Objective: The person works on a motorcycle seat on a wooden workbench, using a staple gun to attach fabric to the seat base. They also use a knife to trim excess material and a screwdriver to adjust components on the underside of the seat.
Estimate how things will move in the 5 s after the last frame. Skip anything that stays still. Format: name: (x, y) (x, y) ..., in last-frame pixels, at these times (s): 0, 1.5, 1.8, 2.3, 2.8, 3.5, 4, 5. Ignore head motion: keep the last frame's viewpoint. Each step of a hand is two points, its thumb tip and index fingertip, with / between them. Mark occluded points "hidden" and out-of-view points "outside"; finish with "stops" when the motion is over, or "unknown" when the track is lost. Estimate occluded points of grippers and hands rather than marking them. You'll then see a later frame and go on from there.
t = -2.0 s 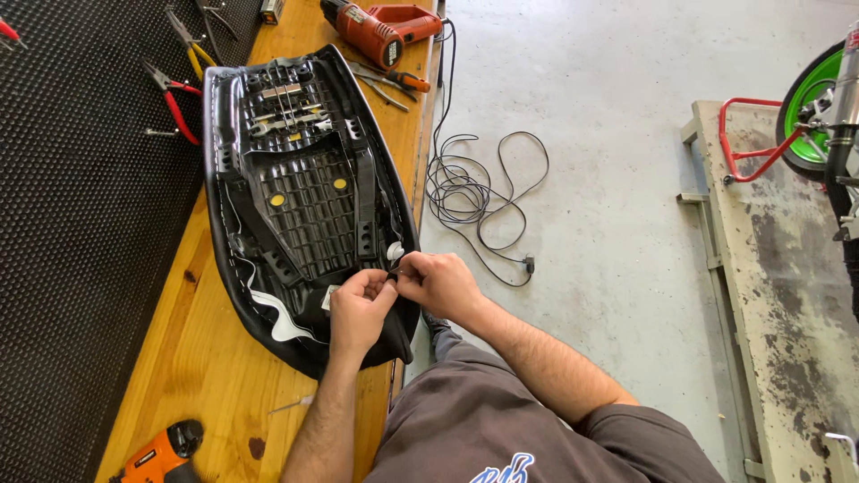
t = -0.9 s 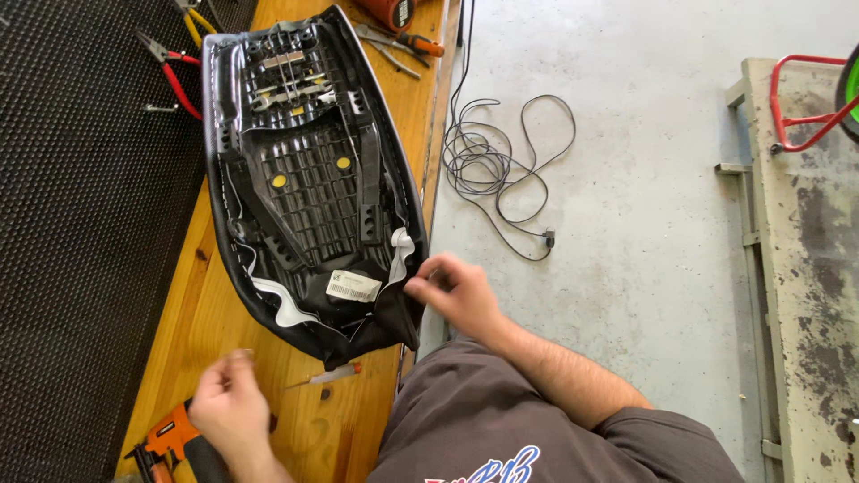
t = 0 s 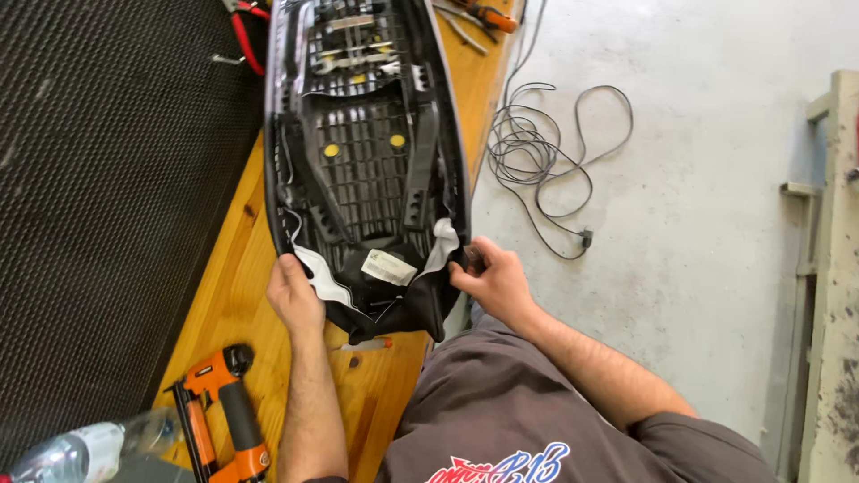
black motorcycle seat: (365, 158) (351, 195) (350, 196) (350, 192) stops
metal knife blade: (471, 260) (465, 311) (467, 283) (463, 250) (455, 236) (454, 230) (444, 225) (430, 227)
left hand: (285, 263)/(303, 263) (404, 240)/(402, 246) (429, 245)/(412, 245) (417, 243)/(417, 239) (414, 230)/(417, 235) (417, 230)/(411, 229) (414, 229)/(411, 230) (425, 243)/(416, 229)
right hand: (453, 274)/(469, 273) (469, 326)/(457, 319) (477, 300)/(471, 290) (477, 268)/(478, 254) (468, 254)/(461, 251) (472, 241)/(476, 237) (464, 249)/(465, 241) (452, 250)/(441, 233)

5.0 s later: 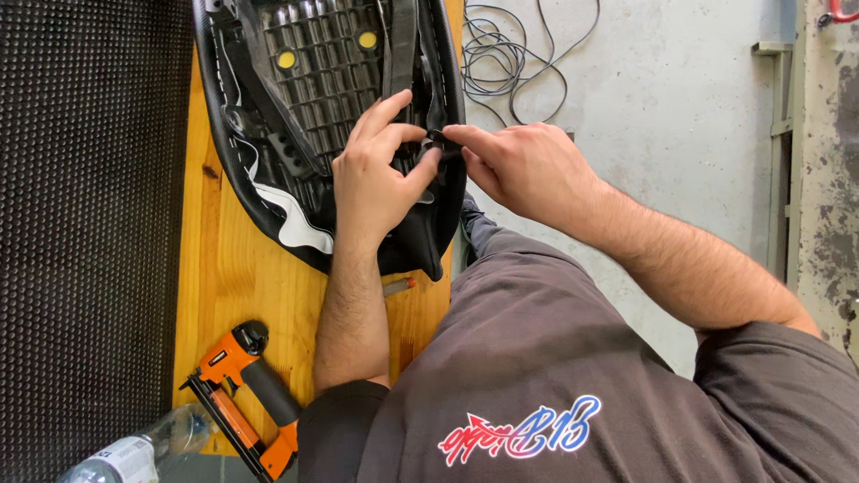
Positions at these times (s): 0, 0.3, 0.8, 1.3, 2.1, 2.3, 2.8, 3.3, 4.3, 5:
black motorcycle seat: (329, 105) (328, 104) (333, 101) (336, 105) (339, 106) (337, 109) (335, 119) (331, 127) (328, 132) (323, 141)
metal knife blade: (442, 136) (452, 136) (436, 130) (440, 142) (460, 149) (450, 154) (432, 149) (424, 147) (418, 154) (416, 157)
left hand: (437, 158)/(423, 144) (419, 143)/(418, 151) (418, 139)/(416, 145) (406, 133)/(411, 141) (429, 162)/(424, 165) (412, 161)/(408, 162) (410, 158)/(405, 161) (405, 156)/(402, 159) (397, 158)/(388, 170) (387, 154)/(382, 168)
right hand: (475, 158)/(455, 141) (475, 156)/(466, 135) (465, 156)/(455, 138) (463, 153)/(450, 149) (481, 171)/(471, 153) (472, 174)/(458, 151) (455, 175)/(438, 159) (446, 169)/(428, 153) (446, 192)/(430, 165) (447, 187)/(430, 164)

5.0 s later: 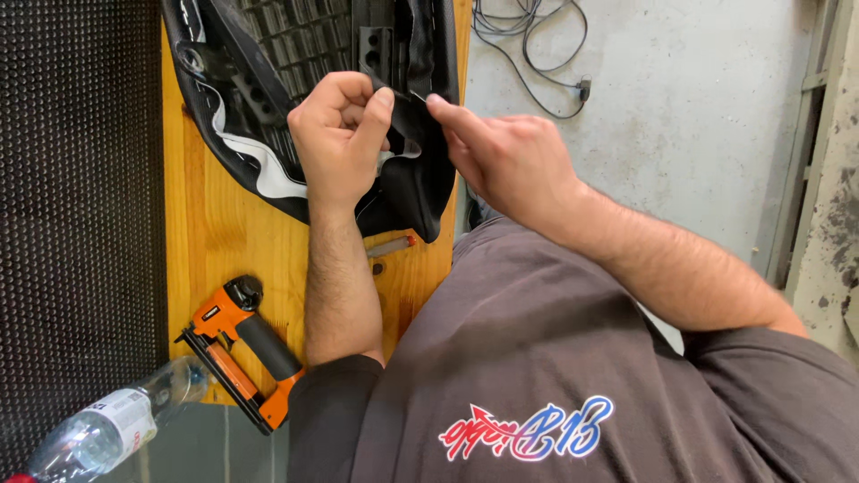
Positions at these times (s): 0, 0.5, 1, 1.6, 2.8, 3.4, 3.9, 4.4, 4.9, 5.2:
black motorcycle seat: (309, 75) (320, 65) (325, 71) (327, 62) (326, 74) (328, 79) (330, 82) (334, 87) (335, 84) (334, 93)
metal knife blade: (419, 98) (458, 92) (471, 96) (464, 110) (437, 107) (438, 107) (431, 104) (434, 114) (449, 139) (450, 133)
left hand: (385, 93)/(379, 110) (465, 121)/(416, 112) (459, 114)/(435, 111) (436, 96)/(431, 110) (397, 119)/(400, 134) (400, 123)/(401, 124) (397, 123)/(399, 125) (385, 121)/(394, 128) (412, 127)/(401, 135) (437, 143)/(417, 138)
right hand: (454, 135)/(435, 106) (483, 125)/(474, 99) (491, 124)/(499, 119) (482, 138)/(482, 127) (469, 146)/(451, 108) (469, 144)/(450, 109) (466, 142)/(447, 108) (468, 150)/(444, 112) (469, 163)/(452, 132) (471, 158)/(453, 126)

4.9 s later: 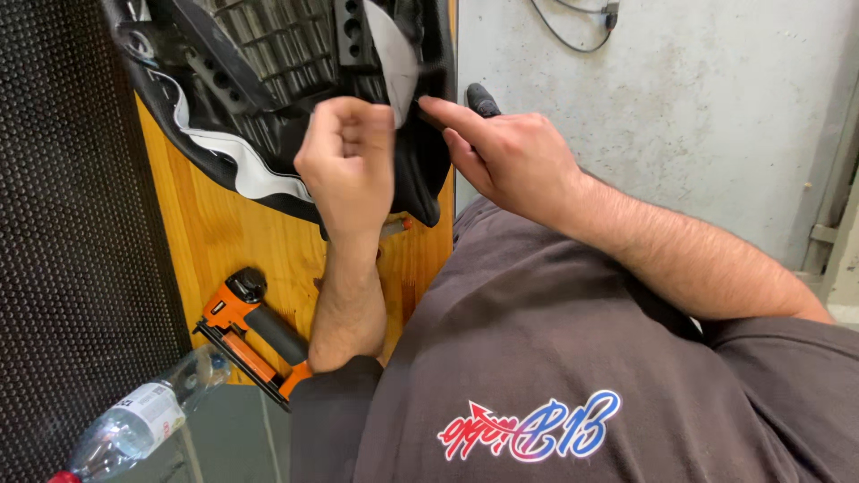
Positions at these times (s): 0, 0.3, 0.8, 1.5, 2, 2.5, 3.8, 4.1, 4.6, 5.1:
black motorcycle seat: (282, 72) (287, 80) (288, 88) (291, 97) (293, 103) (296, 110) (306, 107) (301, 98) (305, 119) (323, 144)
metal knife blade: (428, 117) (428, 111) (428, 112) (416, 118) (405, 126) (418, 147) (427, 164) (410, 163) (460, 167) (484, 184)
left hand: (377, 113)/(369, 122) (413, 124)/(390, 121) (403, 111)/(384, 120) (386, 128)/(375, 144) (386, 130)/(375, 145) (372, 129)/(363, 139) (355, 147)/(353, 140) (343, 148)/(343, 131) (425, 195)/(371, 177) (423, 160)/(370, 191)
right hand: (453, 143)/(431, 109) (455, 137)/(432, 102) (451, 140)/(435, 103) (440, 140)/(418, 109) (428, 149)/(407, 116) (436, 162)/(415, 141) (447, 180)/(421, 159) (425, 177)/(400, 154) (484, 183)/(475, 178) (445, 217)/(486, 186)

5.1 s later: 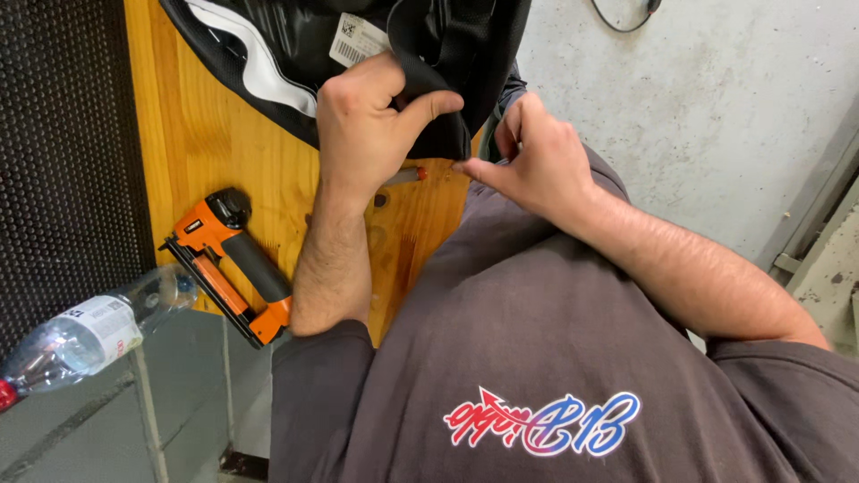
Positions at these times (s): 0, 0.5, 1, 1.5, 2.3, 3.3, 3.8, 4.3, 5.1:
black motorcycle seat: (349, 51) (349, 50) (330, 38) (329, 36) (334, 44) (351, 64) (353, 71) (341, 58) (347, 57)
metal knife blade: (515, 142) (510, 130) (517, 147) (478, 160) (438, 128) (438, 141) (428, 148) (442, 138) (481, 213)
left hand: (462, 98)/(395, 121) (462, 128)/(396, 137) (405, 143)/(399, 139) (388, 122)/(393, 106) (418, 113)/(407, 109) (423, 116)/(401, 116) (424, 116)/(412, 98) (402, 167)/(393, 146) (416, 140)/(400, 123)
right hand: (463, 171)/(518, 145) (468, 155)/(514, 147) (485, 157)/(517, 163) (489, 185)/(499, 181) (449, 149)/(476, 171) (459, 159)/(452, 188) (443, 164)/(444, 191) (461, 162)/(467, 190) (492, 205)/(457, 190)

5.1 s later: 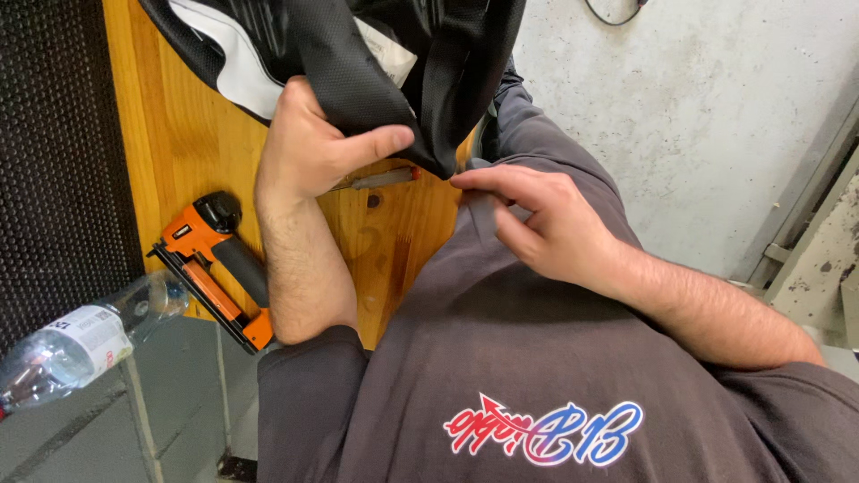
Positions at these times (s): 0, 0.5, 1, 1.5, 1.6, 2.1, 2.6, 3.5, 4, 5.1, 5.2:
black motorcycle seat: (338, 54) (331, 40) (330, 35) (326, 42) (328, 47) (332, 57) (334, 61) (329, 60) (324, 66) (328, 69) (334, 64)
metal knife blade: (481, 212) (447, 151) (439, 137) (427, 135) (429, 141) (425, 141) (424, 134) (409, 120) (401, 117) (372, 139) (370, 156)
left hand: (411, 138)/(395, 120) (415, 144)/(397, 118) (422, 143)/(415, 128) (423, 134)/(411, 127) (424, 131)/(411, 124) (419, 118)/(407, 117) (420, 115)/(410, 113) (408, 101)/(394, 98) (400, 95)/(384, 93) (367, 94)/(354, 80) (338, 92)/(338, 80)
right hand: (491, 203)/(456, 189) (457, 183)/(460, 150) (451, 159)/(455, 179) (432, 157)/(447, 187) (438, 162)/(451, 192) (428, 158)/(446, 188) (426, 153)/(447, 189) (405, 131)/(415, 168) (395, 131)/(415, 177) (383, 164)/(405, 197) (382, 182)/(407, 210)

